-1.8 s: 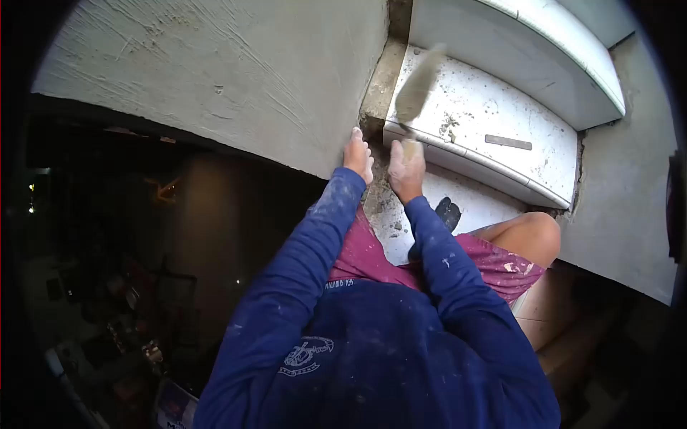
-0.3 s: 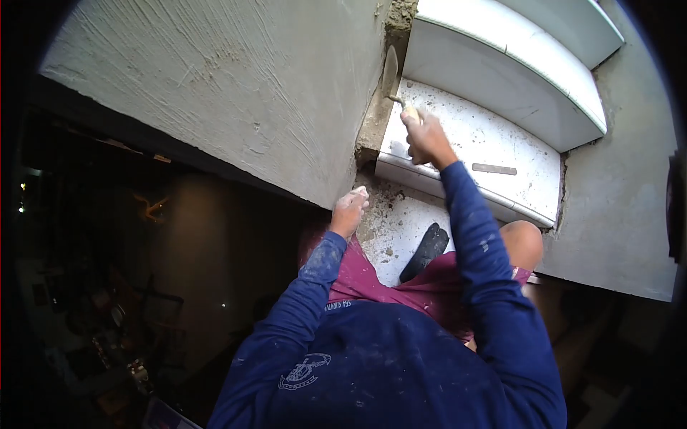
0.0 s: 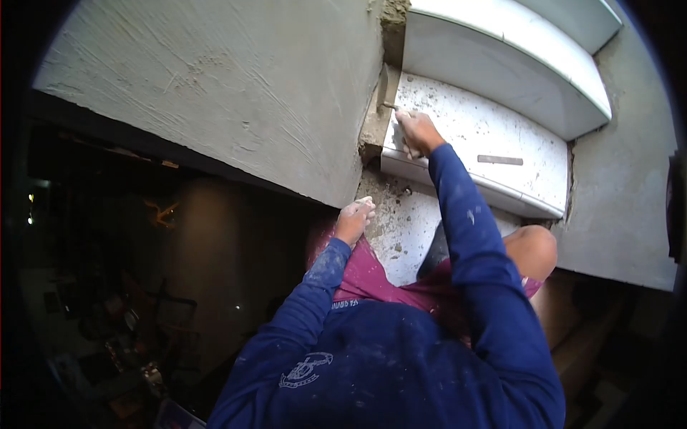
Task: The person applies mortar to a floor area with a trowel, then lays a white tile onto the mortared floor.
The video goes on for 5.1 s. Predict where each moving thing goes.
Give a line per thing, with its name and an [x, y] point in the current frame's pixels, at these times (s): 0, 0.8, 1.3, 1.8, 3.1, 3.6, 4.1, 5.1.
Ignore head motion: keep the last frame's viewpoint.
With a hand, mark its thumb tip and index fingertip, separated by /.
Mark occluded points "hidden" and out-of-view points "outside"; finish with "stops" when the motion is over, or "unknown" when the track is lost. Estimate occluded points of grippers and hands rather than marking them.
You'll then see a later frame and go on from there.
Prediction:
pointed trowel with wooden handle: [383, 99] [407, 98] [475, 114] [486, 114] [480, 114] [469, 115] [467, 114] [457, 112]
left hand: [369, 206]/[370, 203] [378, 189]/[378, 182] [407, 82]/[398, 70] [405, 77]/[396, 72] [410, 75]/[402, 73] [412, 73]/[396, 70] [410, 133]/[392, 133] [411, 132]/[393, 109]
right hand: [399, 112]/[400, 129] [433, 118]/[439, 128] [512, 170]/[508, 152] [521, 169]/[520, 146] [519, 167]/[519, 142] [511, 166]/[511, 143] [507, 165]/[506, 142] [498, 159]/[498, 138]

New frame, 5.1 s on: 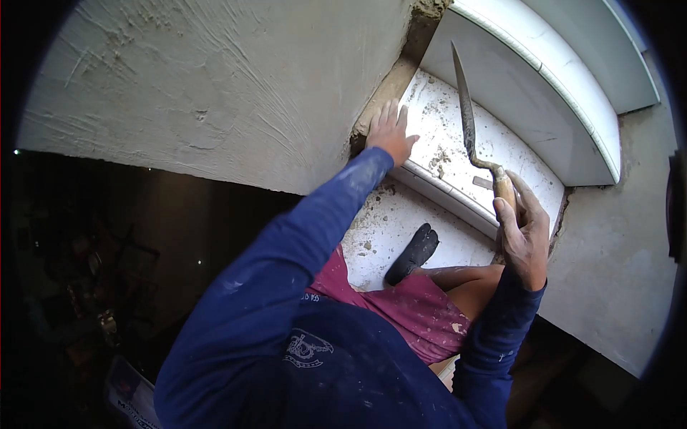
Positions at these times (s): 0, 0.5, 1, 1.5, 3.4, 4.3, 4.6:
pointed trowel with wooden handle: [469, 134] [446, 139] [375, 121] [418, 120] [387, 203] [373, 189] [372, 185]
left hand: [409, 134]/[397, 105] [402, 132]/[380, 103] [340, 221]/[339, 210] [377, 159]/[375, 145] [384, 157]/[382, 149] [327, 215]/[318, 198] [322, 210]/[312, 191]
right hand: [499, 200]/[505, 175] [475, 193]/[482, 175] [365, 149]/[386, 132] [416, 180]/[428, 162] [411, 241]/[406, 226] [388, 223]/[390, 210] [383, 220]/[386, 209]

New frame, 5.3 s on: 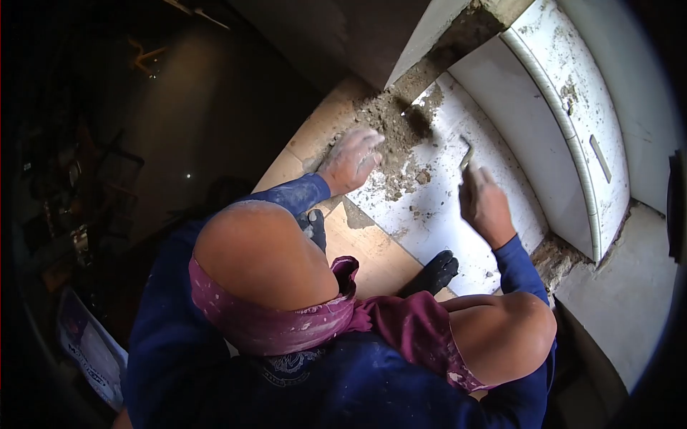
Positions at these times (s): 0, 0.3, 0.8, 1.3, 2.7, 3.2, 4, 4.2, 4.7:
pointed trowel with wooden handle: [453, 129] [429, 134] [427, 137] [439, 144] [437, 164] [471, 215] [486, 240] [490, 252] [503, 252]
left hand: [377, 152]/[377, 125] [381, 134]/[378, 106] [379, 126]/[381, 99] [384, 124]/[389, 107] [362, 204]/[366, 175] [384, 254]/[400, 220] [401, 291]/[429, 273] [431, 248]/[451, 223] [399, 197]/[398, 169]
right hand: [464, 185]/[469, 160] [454, 190]/[455, 166] [456, 189]/[457, 166] [460, 200]/[461, 183] [455, 214]/[454, 210] [481, 262]/[482, 252] [460, 293]/[460, 285] [465, 295]/[463, 291] [482, 284]/[488, 279]

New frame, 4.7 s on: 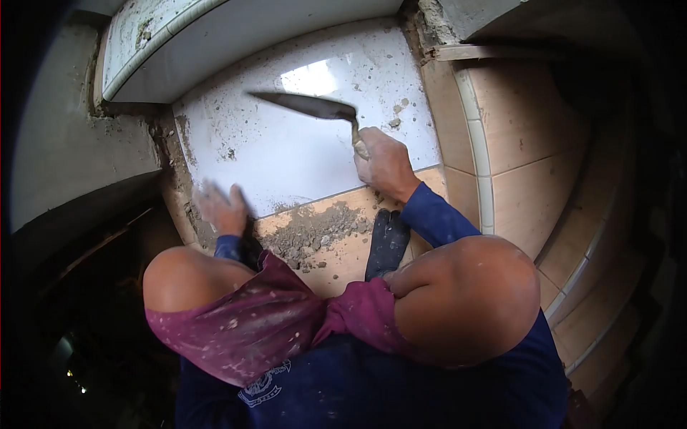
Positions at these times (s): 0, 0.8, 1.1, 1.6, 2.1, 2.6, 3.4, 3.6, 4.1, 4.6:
pointed trowel with wooden handle: [325, 108] [341, 115] [339, 109] [212, 137] [187, 163] [182, 189] [197, 202] [191, 200] [182, 188] [172, 179]
left hand: [238, 191]/[214, 182] [227, 227]/[210, 224] [244, 239]/[224, 225] [211, 210]/[191, 196] [220, 221]/[197, 206] [196, 227]/[210, 217] [216, 234]/[226, 226] [209, 230]/[223, 224] [190, 216]/[205, 203] [185, 207]/[202, 191]
right hand: [358, 151]/[360, 138] [368, 157]/[370, 126] [363, 156]/[361, 135] [248, 150]/[251, 136] [215, 162]/[205, 149] [205, 220]/[200, 203] [209, 233]/[207, 216] [207, 231]/[205, 213] [193, 214]/[196, 197] [189, 206]/[191, 191]

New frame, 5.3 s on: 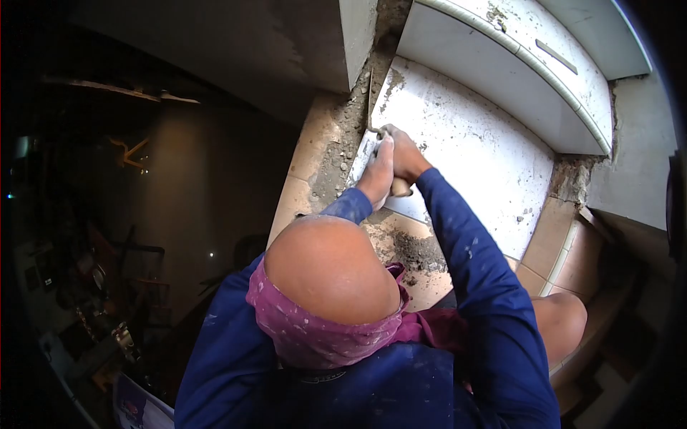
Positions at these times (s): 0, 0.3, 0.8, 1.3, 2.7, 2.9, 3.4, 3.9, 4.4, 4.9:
pointed trowel with wooden handle: [370, 110] [375, 103] [380, 82] [371, 95] [400, 96] [398, 91] [396, 95] [397, 86] [398, 96] [393, 80]
left hand: [387, 137]/[402, 141] [391, 126]/[395, 137] [341, 109]/[322, 94] [344, 114]/[322, 94] [409, 110]/[386, 101] [410, 101]/[386, 90] [408, 106]/[391, 94] [408, 90]/[395, 84] [405, 103]/[393, 91] [392, 87]/[388, 79]
right hand: [376, 145]/[381, 132] [372, 135]/[377, 128] [378, 127]/[380, 129] [374, 113]/[376, 123] [408, 153]/[417, 131] [403, 145]/[412, 128] [400, 150]/[408, 132] [411, 138]/[415, 119] [402, 147]/[412, 125] [408, 129]/[412, 107]

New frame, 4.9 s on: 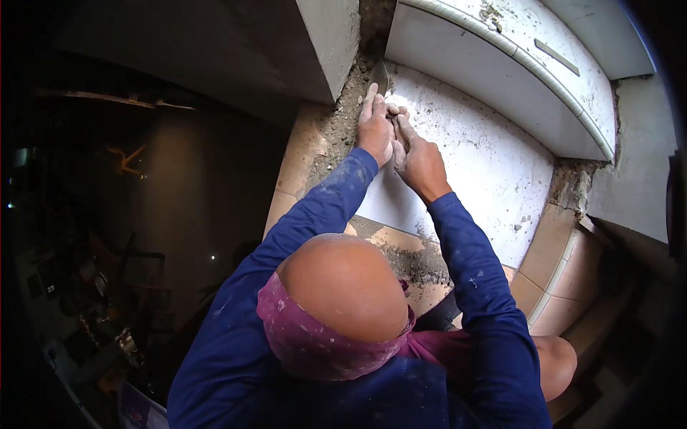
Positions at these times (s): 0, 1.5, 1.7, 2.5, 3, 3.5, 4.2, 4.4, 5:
pointed trowel with wooden handle: [380, 88] [373, 85] [377, 97] [391, 107] [478, 194] [485, 192] [487, 207] [490, 207] [522, 175]
left hand: [378, 96]/[375, 86] [373, 101]/[375, 93] [385, 108]/[384, 100] [373, 110]/[371, 99] [377, 56]/[377, 57] [374, 61]/[372, 53] [383, 56]/[369, 47] [384, 64]/[368, 52] [398, 109]/[386, 86]
right hand: [396, 142]/[401, 117] [406, 152]/[405, 122] [393, 160]/[402, 132] [433, 161]/[433, 127] [520, 246]/[520, 212] [522, 245]/[523, 212] [521, 251]/[522, 220] [522, 251]/[522, 221] [541, 236]/[551, 205]

